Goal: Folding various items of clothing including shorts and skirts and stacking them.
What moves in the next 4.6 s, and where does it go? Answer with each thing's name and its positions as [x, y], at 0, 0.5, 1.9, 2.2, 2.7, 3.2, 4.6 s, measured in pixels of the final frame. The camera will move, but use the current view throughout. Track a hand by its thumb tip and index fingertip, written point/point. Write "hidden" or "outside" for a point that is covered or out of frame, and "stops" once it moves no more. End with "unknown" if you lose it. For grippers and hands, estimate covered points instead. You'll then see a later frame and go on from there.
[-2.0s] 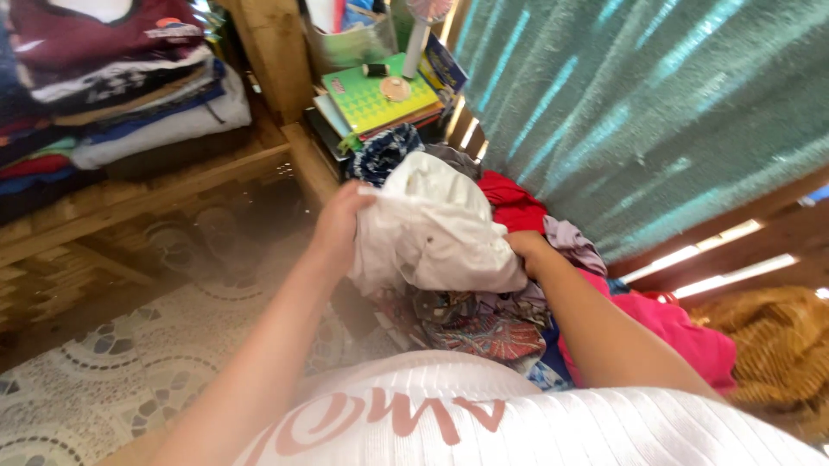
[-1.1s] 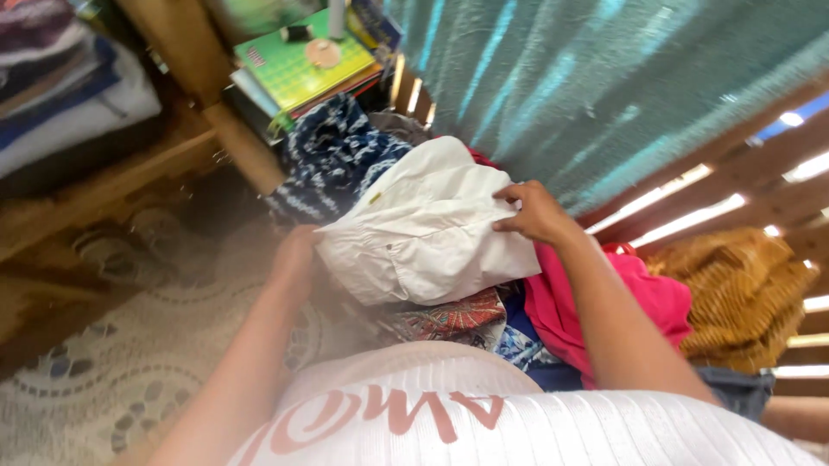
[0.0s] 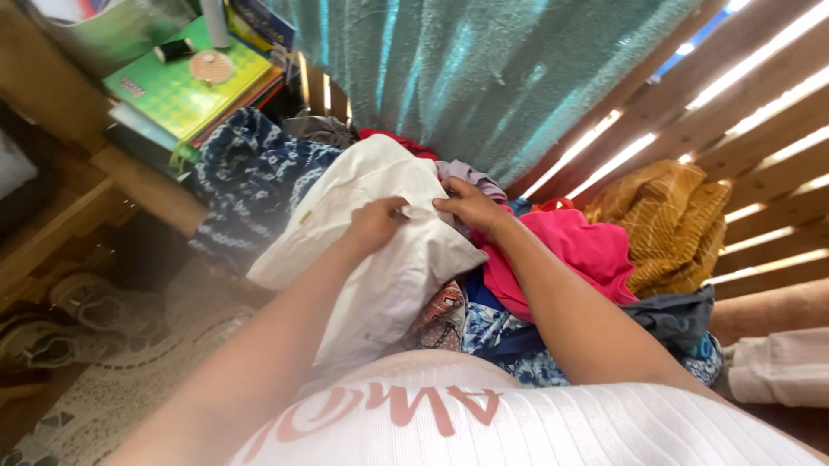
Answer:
white shorts: [376, 246] [380, 256] [352, 165] [368, 164] [367, 218] [367, 221] [355, 216]
left hand: [407, 220]/[405, 209] [396, 184]/[395, 182] [253, 174]/[235, 167] [289, 222]/[284, 215] [287, 251]/[276, 250] [292, 235]/[289, 219] [328, 272]/[333, 279]
right hand: [434, 201]/[433, 193] [448, 203]/[456, 188] [445, 81]/[448, 64] [480, 213]/[483, 187] [437, 276]/[437, 267] [435, 269]/[438, 263] [433, 227]/[448, 201]

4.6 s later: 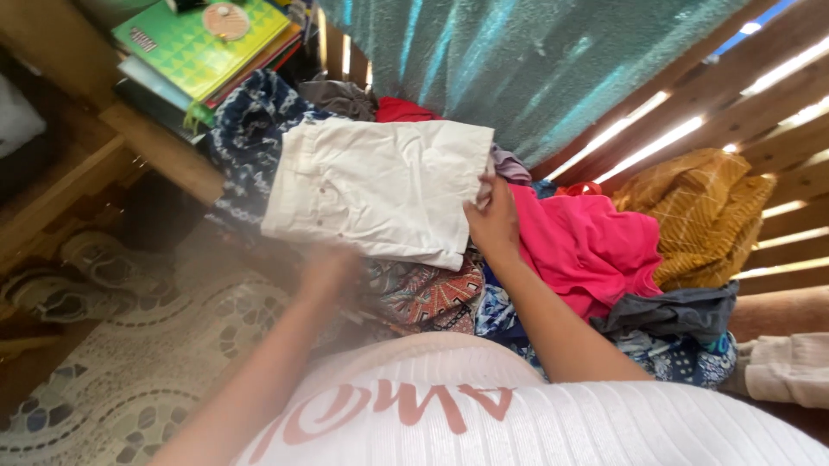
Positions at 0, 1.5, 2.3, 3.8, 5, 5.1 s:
white shorts: [382, 188] [407, 114] [372, 210] [355, 219] [366, 209] [366, 206]
left hand: [350, 244]/[355, 251] [333, 71]/[339, 45] [291, 225]/[323, 215] [333, 155]/[343, 124] [329, 145]/[343, 134] [326, 143]/[339, 133]
right hand: [463, 207]/[480, 181] [470, 126]/[477, 97] [440, 251]/[426, 215] [414, 150]/[418, 155] [466, 131]/[468, 123] [458, 134]/[448, 128]

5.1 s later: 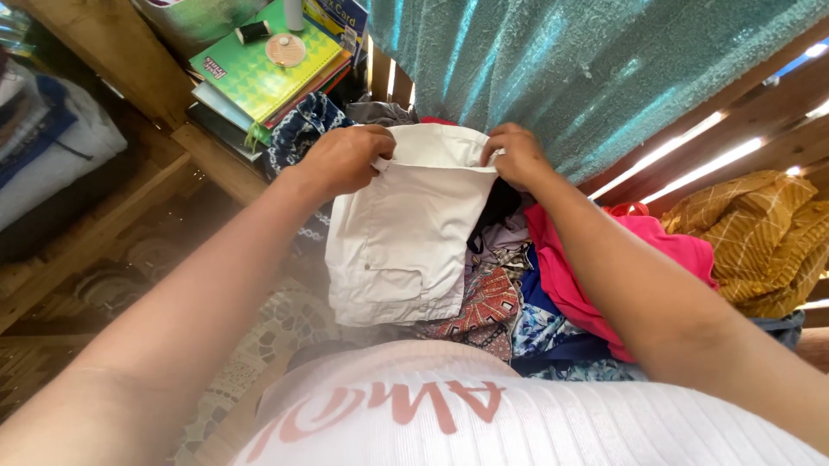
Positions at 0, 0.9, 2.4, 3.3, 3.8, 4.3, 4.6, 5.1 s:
white shorts: [405, 228] [408, 220] [408, 205] [397, 119] [441, 191] [415, 186] [221, 315] outside
left hand: [371, 168]/[383, 159] [374, 257]/[371, 220] [320, 285]/[369, 212] [364, 135]/[356, 124] [394, 193]/[387, 200] [349, 211]/[353, 198] [172, 358]/[184, 307] outside
right hand: [499, 157]/[488, 150] [474, 150]/[483, 142] [453, 207]/[429, 217] [448, 139]/[455, 154] [498, 205]/[497, 204] [509, 194]/[502, 165] [355, 250]/[340, 218] outside

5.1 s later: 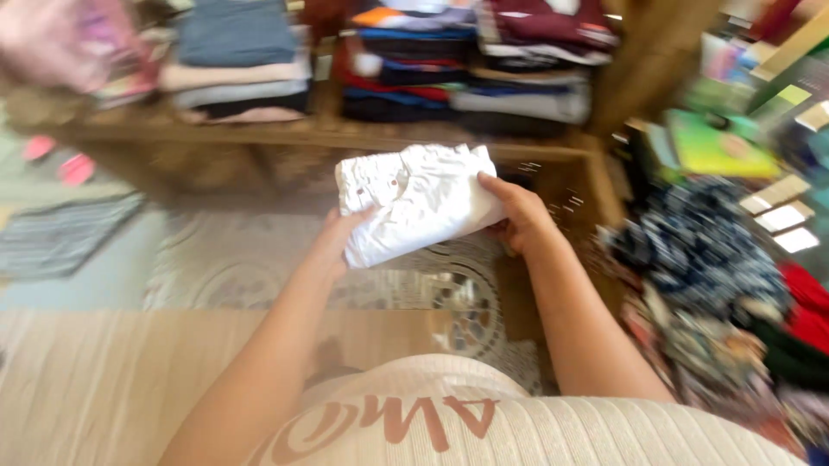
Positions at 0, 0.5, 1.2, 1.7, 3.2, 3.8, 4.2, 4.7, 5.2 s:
white shorts: [417, 201] [206, 146] outside outside outside hidden hidden hidden hidden
brown and cream checked shorts: hidden hidden hidden hidden hidden hidden outside outside [776, 442]
left hand: [372, 210]/[375, 201] [161, 161]/[152, 154] outside outside [392, 138]/[424, 118] [573, 359]/[612, 366] [735, 419]/[771, 430] [796, 421]/[809, 406] [821, 401]/[805, 380]
right hand: [484, 176]/[479, 188] [282, 146]/[287, 150] [173, 10]/outside outside [403, 114]/[432, 104] [597, 350]/[623, 359] [767, 417]/[792, 431] [798, 432]/[805, 441] [791, 454]/[814, 459]

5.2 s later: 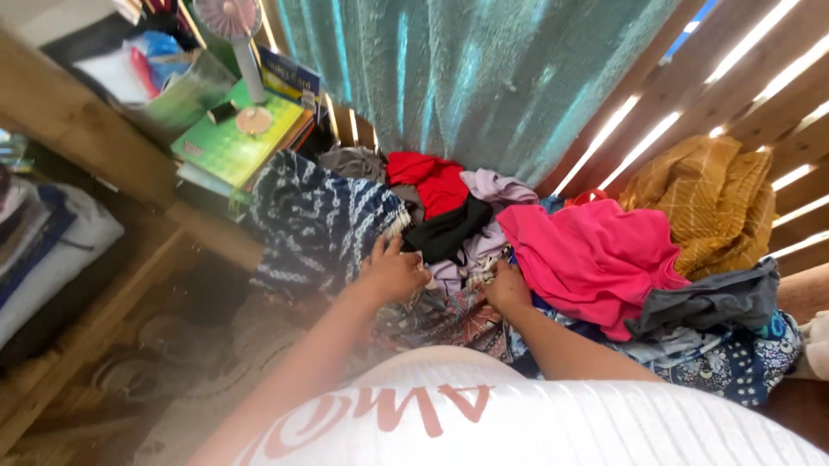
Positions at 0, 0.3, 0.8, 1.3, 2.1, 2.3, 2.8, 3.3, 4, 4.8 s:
brown and cream checked shorts: [481, 272] [483, 272] [512, 224] [534, 80] [463, 214] [459, 208] [462, 215] [464, 234] [448, 250] [452, 248]
left hand: [429, 278]/[421, 260] [432, 288]/[423, 273] [444, 256]/[432, 228] [453, 174]/[459, 170] [365, 194]/[359, 186] [378, 260]/[372, 242] [371, 278]/[372, 266] [376, 216]/[384, 221] [428, 233]/[427, 226] [445, 229]/[436, 222]
right hand: [480, 287]/[493, 270] [490, 292]/[492, 278] [543, 187]/[548, 188] outside [539, 163]/[545, 154] [431, 205]/[428, 193] [475, 229]/[484, 218] [499, 287]/[494, 289] [462, 245]/[463, 230] [454, 226]/[458, 220]

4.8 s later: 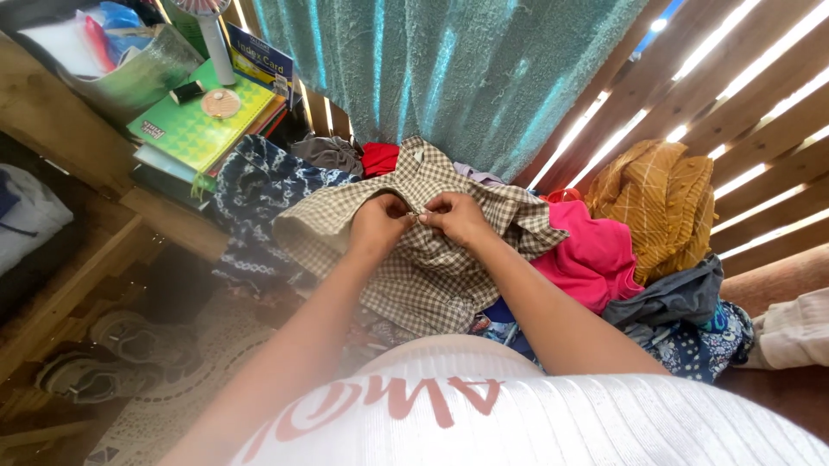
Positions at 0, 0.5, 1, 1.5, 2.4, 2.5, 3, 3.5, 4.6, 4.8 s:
left hand: [413, 221]/[404, 213] [402, 203]/[398, 196] [353, 205]/[352, 196] [364, 207]/[371, 193] [374, 197]/[367, 187] [376, 198]/[364, 192] [385, 209]/[372, 199] [380, 207]/[370, 200] [375, 205]/[368, 201] [381, 201]/[371, 204]
right hand: [421, 217]/[426, 211] [423, 188]/[420, 181] [464, 147]/[460, 141] [394, 189]/[397, 163] [393, 180]/[390, 175] [391, 181]/[390, 176] [392, 187]/[396, 197] [405, 194]/[394, 192] [388, 212]/[391, 204] [389, 210]/[394, 202]

